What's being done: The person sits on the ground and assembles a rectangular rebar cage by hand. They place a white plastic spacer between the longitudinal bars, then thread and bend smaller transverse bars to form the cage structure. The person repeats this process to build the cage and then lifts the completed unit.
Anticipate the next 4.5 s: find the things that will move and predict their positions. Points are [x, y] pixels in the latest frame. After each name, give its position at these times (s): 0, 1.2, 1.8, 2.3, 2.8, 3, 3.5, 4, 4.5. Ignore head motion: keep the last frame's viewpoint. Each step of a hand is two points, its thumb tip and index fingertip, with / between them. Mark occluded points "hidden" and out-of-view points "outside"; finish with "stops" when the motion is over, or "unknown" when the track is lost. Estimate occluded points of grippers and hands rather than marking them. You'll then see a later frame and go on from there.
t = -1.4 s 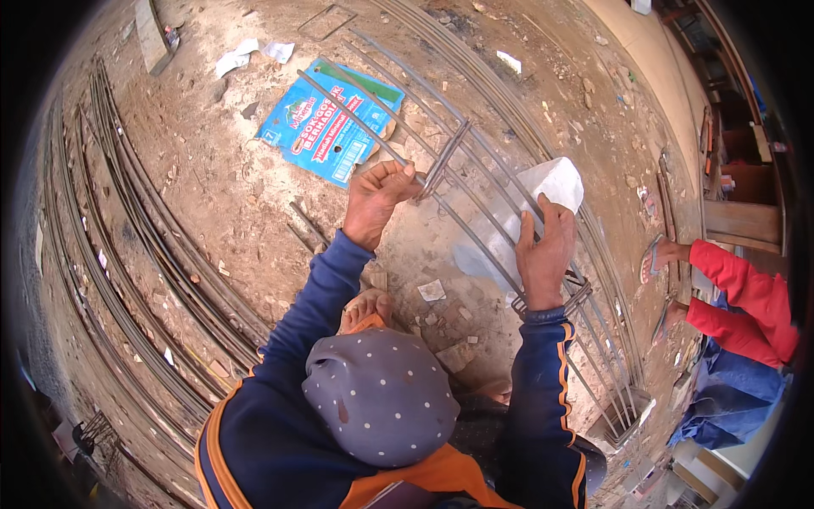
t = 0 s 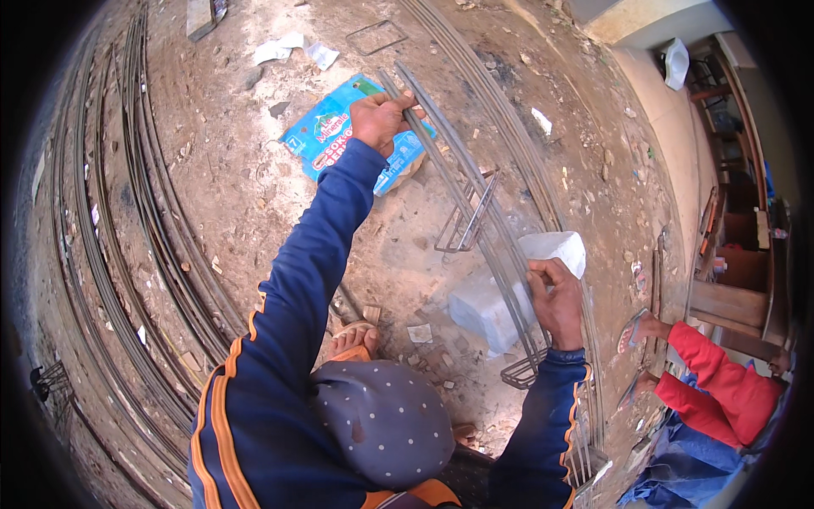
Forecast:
long rebar cage: [502, 261] [504, 253] [504, 256] [506, 255] [505, 254] [506, 261] [509, 286] stops
left hand: [413, 94]/[412, 102] [415, 87]/[414, 95] [414, 79]/[410, 87] [412, 76]/[406, 83] [407, 77]/[392, 76] [415, 84]/[399, 78] [375, 131]/[373, 137] [388, 144]/[368, 119] [431, 225]/[446, 213]
right hand: [530, 276]/[531, 267] [531, 275]/[532, 266] [531, 275]/[530, 265] [529, 274]/[530, 266] [530, 275]/[530, 266] [527, 274]/[528, 266] [534, 269]/[536, 261] [527, 272]/[533, 260] [445, 228]/[470, 226]

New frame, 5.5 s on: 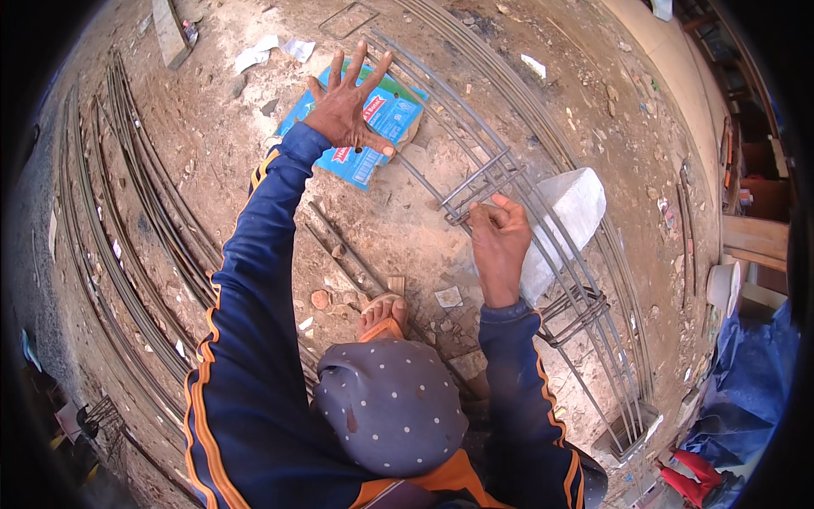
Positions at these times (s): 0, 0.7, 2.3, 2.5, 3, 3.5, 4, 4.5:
long rebar cage: [524, 235] [520, 238] [530, 249] [529, 248] [536, 247] [541, 258] [530, 254] [540, 261]
white concrete block: [557, 227] [557, 227] [557, 227] [557, 227] [557, 227] [557, 227] [535, 229] [536, 232]
rectangular steel stirrup: [488, 193] hidden [480, 204] [480, 202] [505, 207] [523, 235] stops
left hand: [390, 161]/[390, 59] [392, 160]/[393, 59] [446, 180]/[439, 183] [445, 178]/[438, 178] [482, 232]/[493, 216] [475, 259]/[479, 247] [457, 167]/[499, 163] [463, 163]/[509, 156]
right hand: [474, 204]/[490, 198] [440, 196]/[462, 162] [494, 193]/[526, 165] [481, 201]/[527, 164] [524, 253]/[564, 213] [536, 266]/[572, 237] [558, 177]/[605, 187] [553, 185]/[598, 174]

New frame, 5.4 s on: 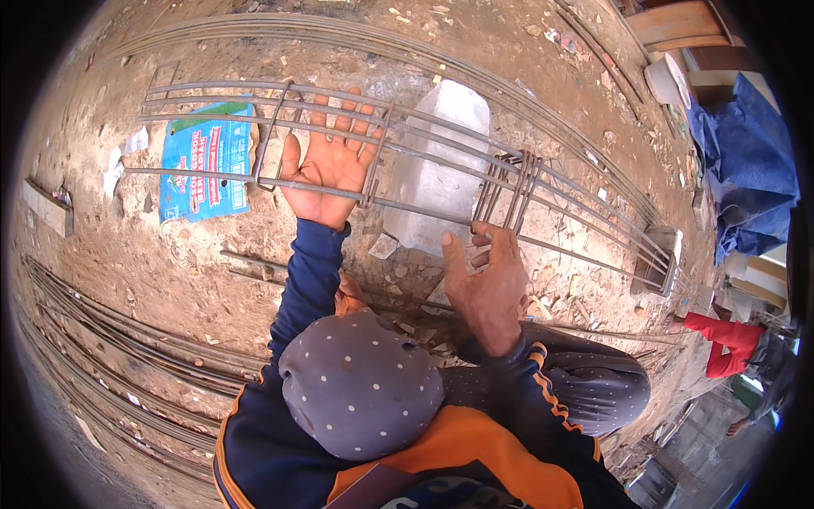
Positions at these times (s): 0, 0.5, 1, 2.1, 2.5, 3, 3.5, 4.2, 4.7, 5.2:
long rebar cage: [432, 165] [432, 170] [432, 170] [435, 164] [435, 164] [436, 163] [437, 181] stops
rectangular steel stirrup: [378, 155] [378, 155] [378, 155] [382, 156] [404, 161] [404, 160] [403, 159] [407, 146] stops
rectangular steel stirrup: hidden hidden hidden hidden hidden hidden [489, 192] [499, 196] [502, 195] [516, 188]
left hand: [285, 134]/[327, 94] [286, 140]/[328, 99] [288, 139]/[329, 99] [287, 145]/[330, 101] [281, 148]/[327, 101] [292, 166]/[324, 133] [377, 218]/[378, 197] [481, 229]/[513, 156] [483, 233]/[517, 159] [496, 242]/[536, 165]
right hand: [450, 232]/[482, 223] [435, 248]/[473, 228] [426, 103]/[469, 93] [366, 188]/[395, 94] [391, 196]/[421, 105] [440, 191]/[464, 113] [483, 235]/[508, 142] [493, 233]/[517, 146] [557, 248]/[571, 180] [566, 257]/[588, 192]

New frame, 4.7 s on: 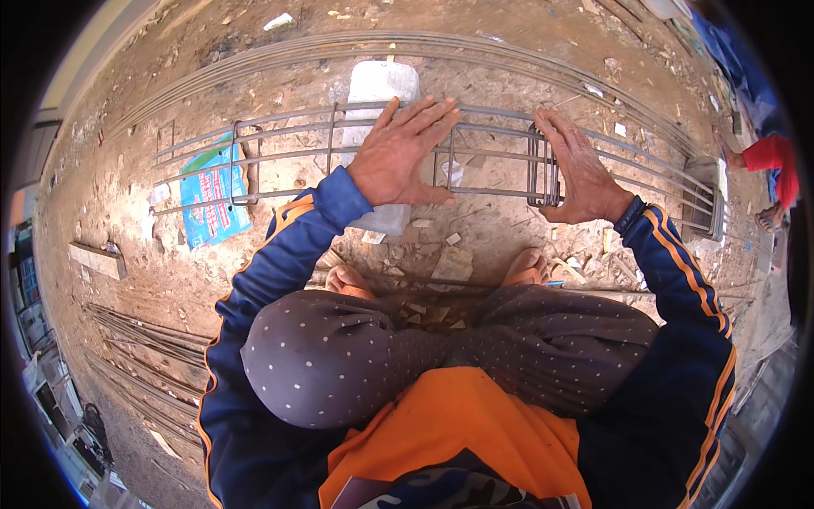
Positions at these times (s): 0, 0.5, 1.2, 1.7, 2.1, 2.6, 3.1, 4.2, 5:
long rebar cage: [426, 150] [426, 150] [426, 150] [426, 150] [426, 150] [426, 150] [426, 150] [506, 171] [477, 172]
rectangular steel stirrup: [533, 163] [544, 166] [545, 167] [538, 165] [540, 163] [541, 163] [552, 163] stops
rectangular steel stirrup: [544, 164] [561, 167] [582, 173] [586, 172] [629, 183] [642, 190] stops
rectangular steel stirrup: [553, 165] [572, 170] [591, 177] [591, 174] [639, 188] [653, 194] [661, 195] [661, 195] [657, 190]
left hand: [447, 200]/[458, 112] [460, 206]/[481, 111] [548, 204]/[565, 123] [538, 206]/[556, 122] [539, 215]/[555, 120] [540, 217]/[556, 122] [529, 145]/[533, 85] [584, 164]/[600, 138] [595, 212]/[595, 207]
right hand: [549, 200]/[536, 116] [566, 208]/[567, 125] [570, 208]/[590, 124] [576, 206]/[579, 128] [625, 218]/[647, 150] [642, 223]/[664, 159] [621, 228]/[659, 180] [651, 246]/[659, 236] [643, 231]/[650, 211]

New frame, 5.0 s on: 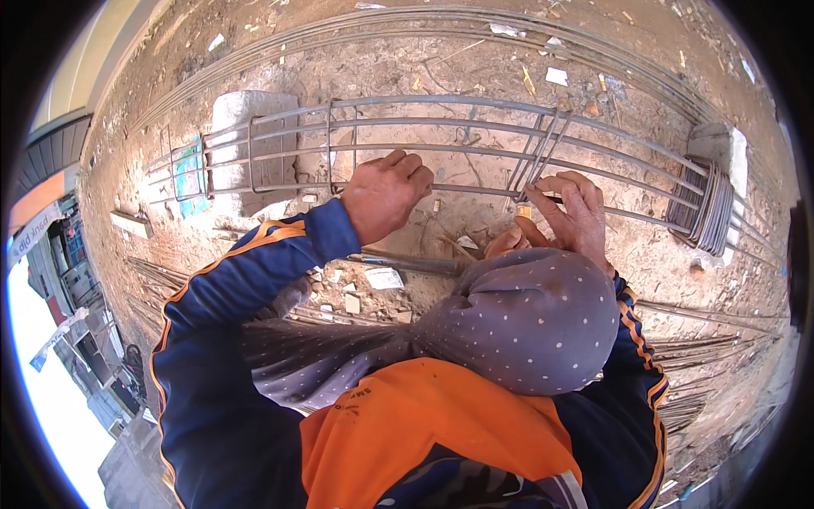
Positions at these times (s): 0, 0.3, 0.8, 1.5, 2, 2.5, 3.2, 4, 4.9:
long rebar cage: [382, 143] [372, 146] [400, 138] [410, 137] stops
rectangular steel stirrup: [529, 153] [529, 152] [537, 150] [464, 139] [463, 139] [459, 140] stops
rectangular steel stirrup: [547, 155] [541, 154] [551, 154] [627, 177] [630, 176] [618, 174] [608, 171] [592, 164] [592, 164]
left hand: [423, 190]/[423, 184] [423, 197]/[423, 183] [520, 202]/[543, 159] [468, 203]/[482, 155] [456, 204]/[472, 156] [457, 201]/[469, 155] [452, 200]/[466, 154] [443, 197]/[456, 152] [456, 193]/[460, 146]
right hand: [526, 216]/[531, 187] [521, 209]/[524, 184] [545, 209]/[549, 182] [633, 197]/[642, 177] [637, 198]/[646, 172] [619, 190]/[631, 169] [612, 191]/[621, 169] [624, 184]/[640, 173] [654, 194]/[663, 184]

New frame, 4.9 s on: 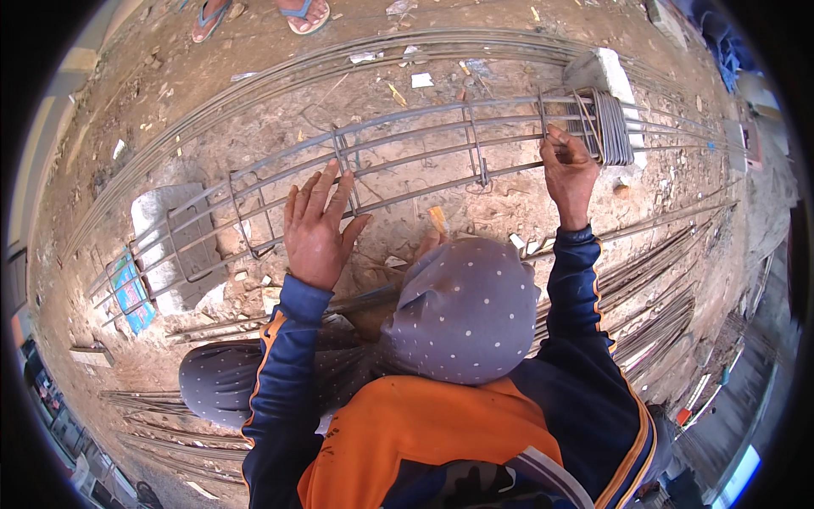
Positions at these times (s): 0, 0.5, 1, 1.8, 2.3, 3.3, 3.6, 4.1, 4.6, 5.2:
long rebar cage: [346, 172] [346, 172] [346, 172] [346, 172] [346, 172] [299, 175] [297, 174] [303, 173] [359, 151] [343, 167]
rectangular steel stirrup: [474, 143] [474, 143] [474, 143] [438, 149] [445, 145] [468, 145] [467, 143] [461, 144] [461, 144] [444, 140]
rectangular steel stirrup: [547, 125] [560, 126] [551, 126] [521, 132] [521, 132] [521, 132] [521, 132] [518, 137] [522, 133] [515, 134]
left hand: [363, 217]/[351, 174] [362, 216]/[350, 172] [363, 217]/[351, 173] [367, 218]/[353, 174] [368, 220]/[358, 190] [389, 202]/[395, 187] [370, 209]/[379, 205] [407, 202]/[393, 164] [466, 191]/[451, 176] [455, 171]/[441, 173]
right hand: [544, 141]/[549, 129] [575, 135]/[581, 126] [565, 141]/[570, 126] [463, 167]/[467, 150] [456, 162]/[466, 147] [500, 145]/[505, 142] [504, 147]/[510, 142] [545, 165]/[556, 157] [536, 167]/[538, 153] [525, 133]/[522, 115]

